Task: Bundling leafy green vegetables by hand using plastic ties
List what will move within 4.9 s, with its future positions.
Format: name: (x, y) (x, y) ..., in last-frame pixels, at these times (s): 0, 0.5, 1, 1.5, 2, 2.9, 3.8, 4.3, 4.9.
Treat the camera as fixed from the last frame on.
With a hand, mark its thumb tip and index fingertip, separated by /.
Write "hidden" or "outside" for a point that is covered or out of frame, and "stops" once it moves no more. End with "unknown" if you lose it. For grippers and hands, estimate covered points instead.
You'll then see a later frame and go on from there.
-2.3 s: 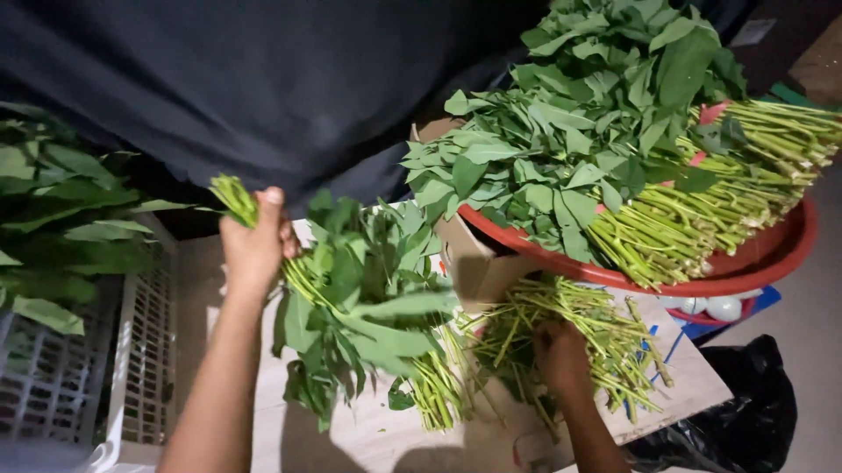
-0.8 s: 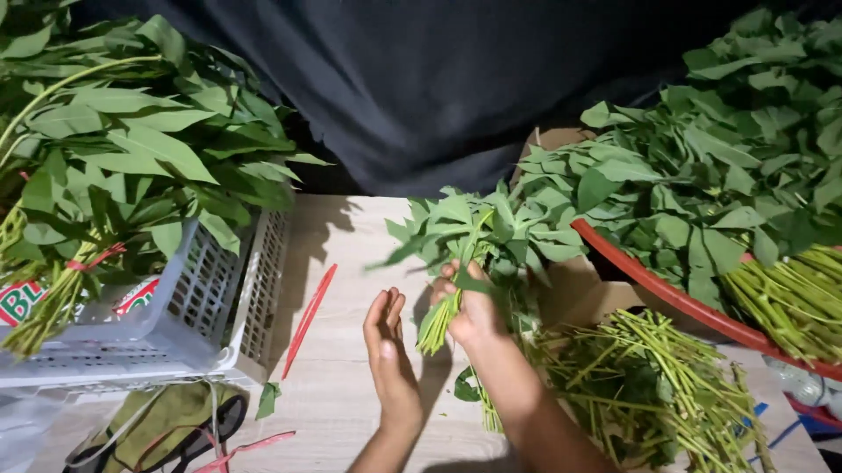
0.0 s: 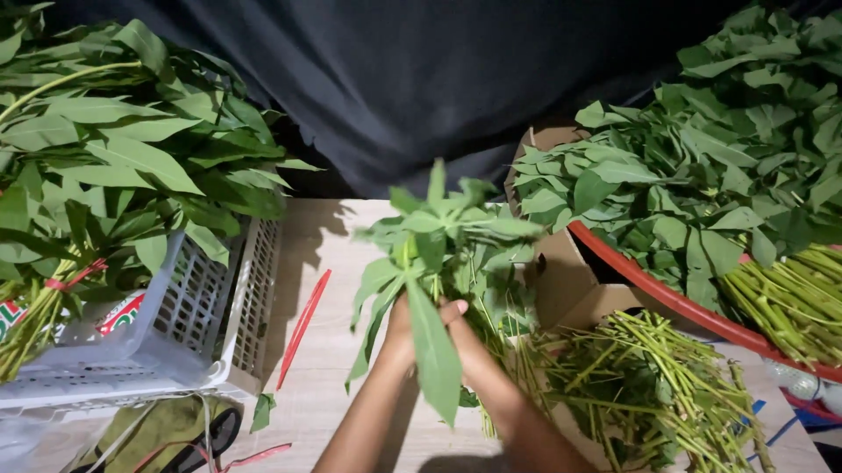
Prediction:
bunch of leafy greens: (428, 256) (395, 276) (393, 289) (404, 291) (407, 298) (404, 273) (450, 270) (458, 269) (370, 299)
red plastic tie: hidden hidden hidden hidden hidden hidden (449, 335) (438, 296) (433, 286)
left hand: (436, 288)/(433, 287) (412, 279)/(415, 284) (405, 274)/(410, 285) (414, 280)/(425, 287) (421, 293)/(429, 309) (400, 263)/(383, 269) (432, 313)/(396, 298) (441, 338)/(438, 342) (431, 330)/(426, 321)
right hand: (423, 321)/(431, 296) (422, 349)/(426, 290) (437, 287)/(416, 300) (413, 340)/(420, 321) (414, 322)/(411, 321) (406, 340)/(425, 317) (448, 296)/(460, 303) (455, 284)/(453, 301) (394, 324)/(397, 323)

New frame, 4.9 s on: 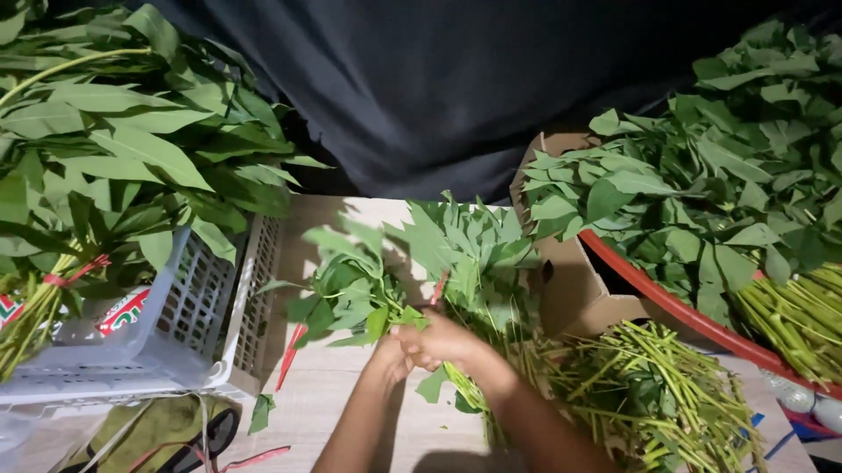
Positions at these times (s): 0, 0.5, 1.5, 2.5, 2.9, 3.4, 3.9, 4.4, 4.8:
bunch of leafy greens: (371, 302) (382, 308) (388, 307) (409, 288) (401, 307) (408, 300) (411, 296) (407, 297) (401, 297)
red plastic tie: (437, 292) (423, 280) (434, 295) (443, 295) (446, 294) (446, 301) (443, 308) (439, 307) (434, 311)
left hand: (431, 336)/(426, 326) (422, 331)/(417, 334) (418, 313)/(426, 321) (437, 352)/(434, 360) (428, 349)/(425, 360) (429, 342)/(413, 356) (424, 344)/(436, 356) (402, 347)/(408, 354) (413, 360)/(409, 380)
right hand: (396, 330)/(399, 328) (407, 336)/(425, 313) (415, 350)/(427, 299) (430, 335)/(440, 315) (429, 347)/(450, 317) (433, 338)/(449, 315) (442, 328)/(455, 308) (439, 336)/(444, 310) (438, 342)/(435, 320)

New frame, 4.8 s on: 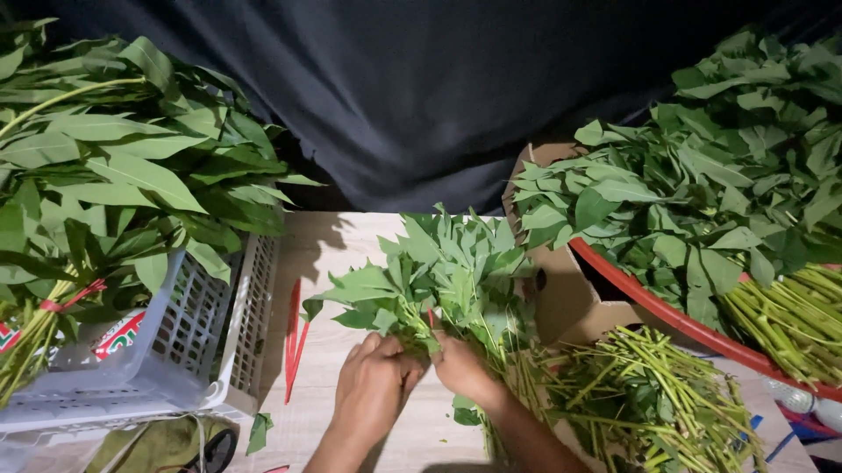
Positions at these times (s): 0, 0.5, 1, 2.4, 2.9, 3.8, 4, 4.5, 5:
bunch of leafy greens: (399, 309) (375, 343) (370, 345) (389, 319) (380, 327) (373, 332) stops
red plastic tie: (432, 322) (419, 340) (400, 344) hidden hidden hidden hidden (416, 368) (410, 360)
left hand: (412, 372)/(408, 392) (430, 324)/(422, 330) (418, 353)/(424, 351) (418, 358)/(420, 367) (409, 368)/(416, 372) (406, 377)/(406, 382) (401, 379)/(413, 383) (413, 371)/(417, 369) (411, 368)/(413, 360)
right hand: (437, 352)/(434, 331) (429, 387)/(420, 390) (419, 376)/(426, 363) (430, 348)/(432, 334) (424, 363)/(426, 355) (421, 384)/(425, 386) (423, 392)/(424, 394) (443, 350)/(439, 340) (413, 360)/(410, 362)

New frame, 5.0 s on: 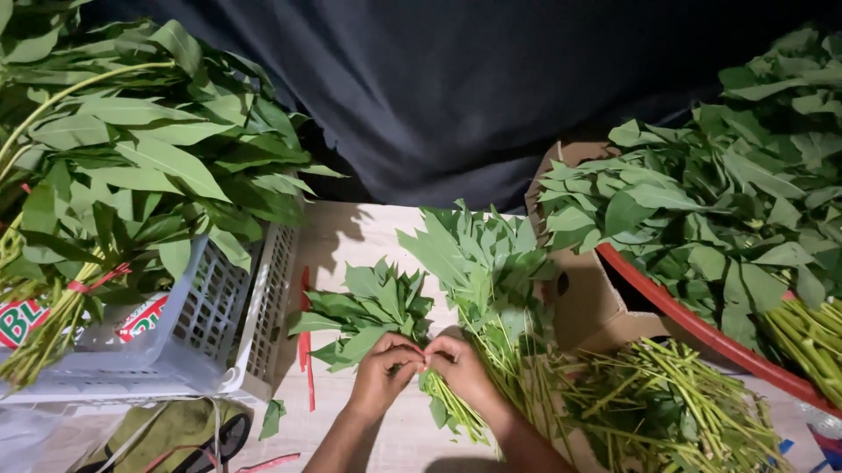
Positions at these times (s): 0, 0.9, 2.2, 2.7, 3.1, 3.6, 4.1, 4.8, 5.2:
bunch of leafy greens: (389, 334) (405, 331) hidden hidden hidden (407, 331) (402, 333) stops
red plastic tie: (424, 359) (423, 360) hidden hidden hidden (400, 380) stops
left hand: (424, 367)/(427, 359) (379, 384)/(385, 380) unknown

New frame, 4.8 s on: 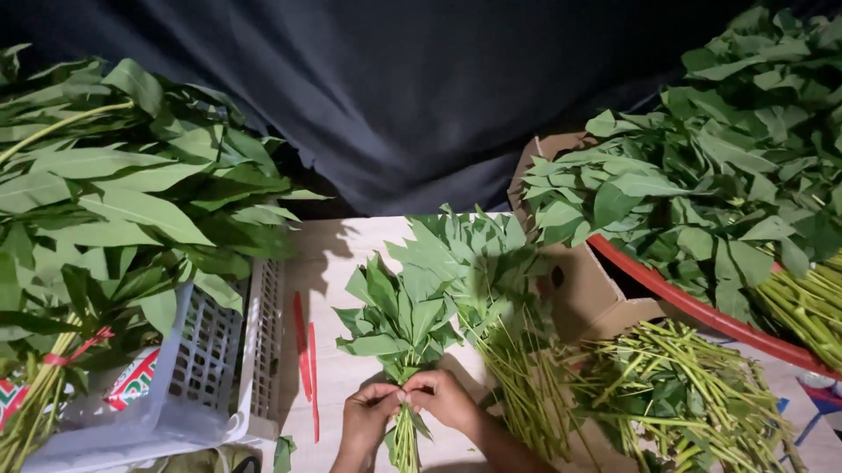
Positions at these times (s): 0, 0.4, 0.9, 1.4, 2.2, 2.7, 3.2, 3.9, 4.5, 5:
red plastic tie: (403, 394) (403, 394) (405, 391) (406, 391) (401, 399) (383, 402) (386, 393) (394, 391) stops
left hand: (403, 395)/(401, 390) (402, 392)/(398, 392) (402, 392)/(408, 394) (406, 401)/(410, 390) (368, 403)/(380, 404) (368, 396)/(377, 393) (384, 401)/(378, 404) (396, 389)/(390, 390) (398, 399)/(405, 397) (393, 396)/(399, 401)
right hand: (405, 395)/(400, 397) (408, 390)/(404, 396) (415, 387)/(406, 386) (413, 387)/(408, 389) (421, 394)/(417, 398) (400, 411)/(405, 420) (398, 388)/(397, 395) stops

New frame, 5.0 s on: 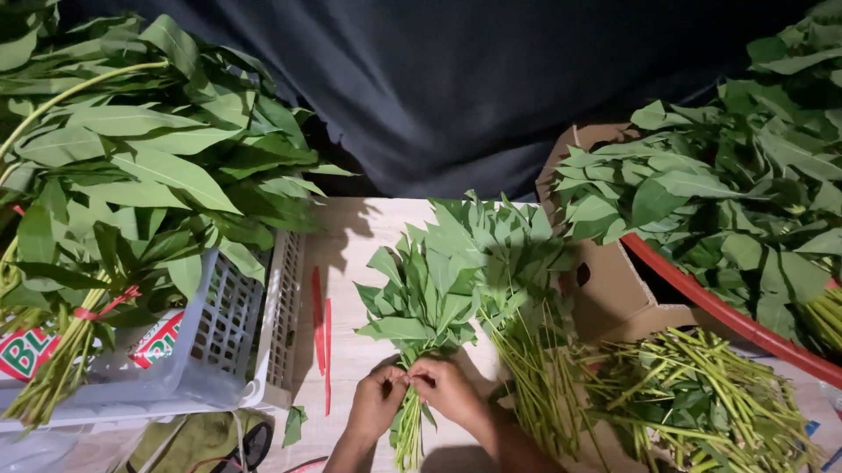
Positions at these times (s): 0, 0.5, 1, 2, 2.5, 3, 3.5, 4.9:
bunch of leafy greens: (417, 328) (417, 329) (417, 329) (418, 334) (417, 338) (424, 333) (418, 323) (8, 169)
red plastic tie: (409, 377) (413, 377) (412, 377) (415, 388) (416, 389) (429, 379) (418, 355) hidden
left hand: (404, 378)/(409, 384) (406, 377)/(409, 382) (410, 377)/(406, 388) (403, 381)/(407, 385) (400, 380)/(400, 380) (411, 377)/(419, 379) (421, 359)/(413, 352) (80, 211)/(42, 187)
right hand: (413, 383)/(407, 381) (419, 378)/(419, 382) (414, 378)/(419, 379) (423, 389)/(418, 393) (425, 386)/(423, 391) (445, 370)/(440, 370) (433, 330)/(434, 338) (58, 139)/(78, 85)

